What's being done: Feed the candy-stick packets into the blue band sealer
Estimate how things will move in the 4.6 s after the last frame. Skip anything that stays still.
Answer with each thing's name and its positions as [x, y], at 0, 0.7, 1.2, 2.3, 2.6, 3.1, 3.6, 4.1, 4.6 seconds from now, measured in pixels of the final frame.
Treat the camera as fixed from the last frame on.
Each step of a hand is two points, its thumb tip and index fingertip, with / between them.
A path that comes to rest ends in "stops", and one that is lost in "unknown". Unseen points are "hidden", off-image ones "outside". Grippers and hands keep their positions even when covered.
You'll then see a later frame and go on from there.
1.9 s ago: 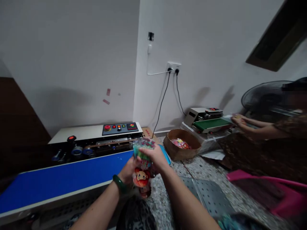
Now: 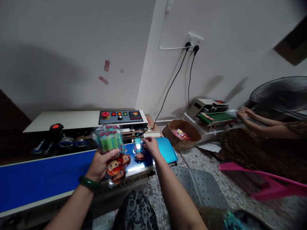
bunch of candy-stick packets: [112, 153] [119, 155] [111, 153] [121, 155] [126, 154] [131, 153] [132, 154] [130, 154] [125, 153]
blue candy-stick packet: [139, 150] [79, 163] [79, 163] hidden hidden hidden hidden hidden hidden
green candy-stick packet: hidden [138, 149] [150, 151] [65, 168] [65, 168] hidden hidden hidden hidden
green candy-stick packet: hidden hidden hidden [131, 146] [138, 146] [149, 151] [146, 153] [144, 150] [157, 145]
left hand: [119, 151]/[116, 149] [123, 149]/[122, 144] [116, 148]/[113, 144] [128, 150]/[127, 146] [133, 152]/[130, 145] [140, 155]/[136, 147] [142, 158]/[137, 147] [137, 154]/[135, 149] [131, 150]/[129, 148]
right hand: [142, 139]/[144, 140] [134, 143]/[137, 142] [149, 143]/[151, 144] [135, 143]/[137, 144] [136, 145]/[138, 144] [153, 136]/[152, 137] [149, 140]/[148, 142] [143, 149]/[141, 144] [157, 142]/[157, 142]

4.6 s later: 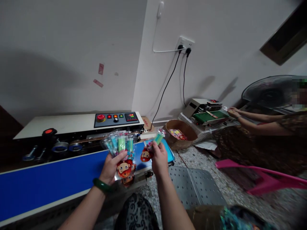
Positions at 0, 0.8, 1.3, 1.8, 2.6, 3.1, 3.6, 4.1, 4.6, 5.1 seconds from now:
bunch of candy-stick packets: [121, 155] [116, 154] [121, 155] [114, 153] [121, 152] [116, 154] [119, 154] [119, 158] [123, 166] [125, 165]
green candy-stick packet: [153, 146] [107, 158] [72, 167] [72, 167] hidden hidden hidden hidden hidden hidden
blue candy-stick packet: hidden [126, 147] [135, 149] [115, 155] [74, 168] [74, 168] hidden hidden hidden hidden
green candy-stick packet: hidden hidden hidden hidden [134, 155] [145, 150] [115, 158] [66, 170] [66, 170] hidden
blue candy-stick packet: hidden hidden hidden hidden hidden hidden [128, 152] [145, 149] [115, 155] [68, 164]
blue candy-stick packet: hidden hidden hidden hidden hidden hidden hidden hidden [126, 150] [140, 149]
left hand: [127, 152]/[125, 150] [123, 150]/[121, 147] [126, 151]/[124, 147] [122, 150]/[119, 147] [128, 150]/[127, 143] [122, 149]/[120, 143] [126, 149]/[126, 143] [125, 150]/[125, 146] [128, 149]/[129, 146] [132, 152]/[130, 148]
right hand: [153, 143]/[153, 142] [127, 149]/[131, 145] [136, 148]/[139, 143] unknown

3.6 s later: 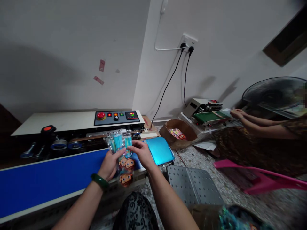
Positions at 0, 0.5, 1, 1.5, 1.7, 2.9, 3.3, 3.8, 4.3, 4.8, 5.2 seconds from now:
bunch of candy-stick packets: [119, 153] [120, 157] [124, 165] [125, 164] [120, 159] [118, 148] [120, 149] [118, 151] [122, 152] [115, 150] [113, 148]
green candy-stick packet: [115, 157] [65, 169] [65, 169] hidden hidden hidden hidden hidden hidden hidden hidden
blue candy-stick packet: [129, 151] [146, 148] [115, 154] [68, 162] [68, 162] hidden hidden hidden hidden hidden hidden
blue candy-stick packet: hidden hidden [126, 149] [141, 148] [148, 147] [66, 166] [66, 166] hidden hidden hidden hidden
green candy-stick packet: hidden hidden hidden hidden hidden [131, 158] [134, 159] [137, 158] [135, 156] [145, 153] [138, 150]
left hand: [127, 148]/[127, 142] [126, 149]/[126, 145] [129, 148]/[130, 145] [132, 152]/[130, 147] [126, 147]/[123, 145] [128, 148]/[126, 143] [129, 149]/[126, 143] [127, 147]/[124, 145] [131, 149]/[129, 147] [125, 146]/[122, 145] [122, 145]/[119, 143]
right hand: [129, 147]/[129, 143] [145, 143]/[147, 143] [125, 158]/[128, 143] [139, 144]/[138, 141] [146, 142]/[148, 141] [133, 153]/[135, 153] [131, 155]/[135, 151] [139, 150]/[140, 151] [133, 153]/[137, 147] [144, 147]/[146, 145] [141, 139]/[143, 141]

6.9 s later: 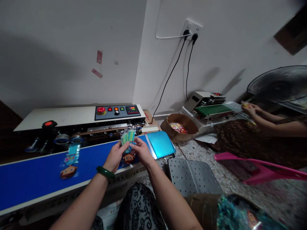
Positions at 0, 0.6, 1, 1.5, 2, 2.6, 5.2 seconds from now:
green candy-stick packet: [131, 144] [139, 141] [118, 147] [69, 162] [69, 162] hidden hidden
green candy-stick packet: hidden [120, 146] [126, 151] [139, 150] [131, 142] hidden hidden
left hand: [128, 141]/[130, 137] [122, 138]/[125, 137] [130, 142]/[130, 139] [125, 139]/[125, 135] [134, 149]/[133, 150] [156, 177]/[151, 169] unknown
right hand: [130, 144]/[130, 140] [142, 134]/[144, 136] [127, 152]/[127, 149] [137, 149]/[137, 146] [143, 135]/[146, 134] outside/[258, 210] outside/[232, 211]

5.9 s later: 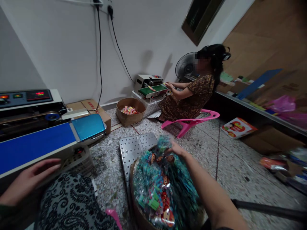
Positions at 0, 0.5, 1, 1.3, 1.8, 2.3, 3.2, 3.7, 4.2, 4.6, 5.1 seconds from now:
bunch of candy-stick packets: [163, 150] [98, 139] [7, 140] outside outside outside outside outside outside outside outside
blue candy-stick packet: hidden hidden hidden hidden [26, 131] [54, 126] outside outside hidden hidden hidden
green candy-stick packet: hidden hidden hidden hidden hidden hidden [8, 137] [55, 127] [33, 133] outside outside
right hand: [165, 152]/[162, 144] [96, 144]/[97, 131] [8, 143]/[30, 123] [1, 142]/[21, 129] [28, 129]/[36, 127] [57, 122]/[62, 123] [0, 130]/[5, 130] [63, 121]/[71, 120] [44, 120]/[52, 121] outside/[2, 130] [10, 121]/[21, 121]

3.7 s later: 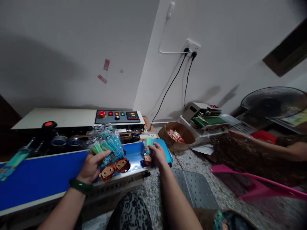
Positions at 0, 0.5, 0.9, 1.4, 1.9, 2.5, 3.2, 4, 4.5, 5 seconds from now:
bunch of candy-stick packets: [108, 152] [109, 152] [115, 154] [114, 154] [107, 154] [118, 160] [109, 155] [117, 155] [117, 155] [110, 152]
green candy-stick packet: [148, 151] [132, 150] [105, 155] [42, 169] hidden hidden hidden hidden hidden hidden
blue candy-stick packet: hidden hidden hidden [131, 146] hidden hidden [49, 167] hidden hidden hidden
blue candy-stick packet: hidden hidden hidden hidden hidden hidden [146, 151] [94, 157] [94, 157] hidden
blue candy-stick packet: hidden hidden hidden hidden hidden hidden hidden hidden [131, 159] [144, 152]
left hand: [110, 151]/[110, 143] [111, 151]/[110, 141] [118, 151]/[118, 144] [118, 150]/[117, 143] [111, 150]/[109, 144] [122, 157]/[123, 148] [113, 152]/[112, 144] [121, 153]/[121, 148] [123, 151]/[121, 144] [114, 148]/[111, 141]
right hand: [149, 145]/[150, 143] [138, 139]/[140, 141] [123, 150]/[128, 147] [135, 142]/[136, 142] unknown

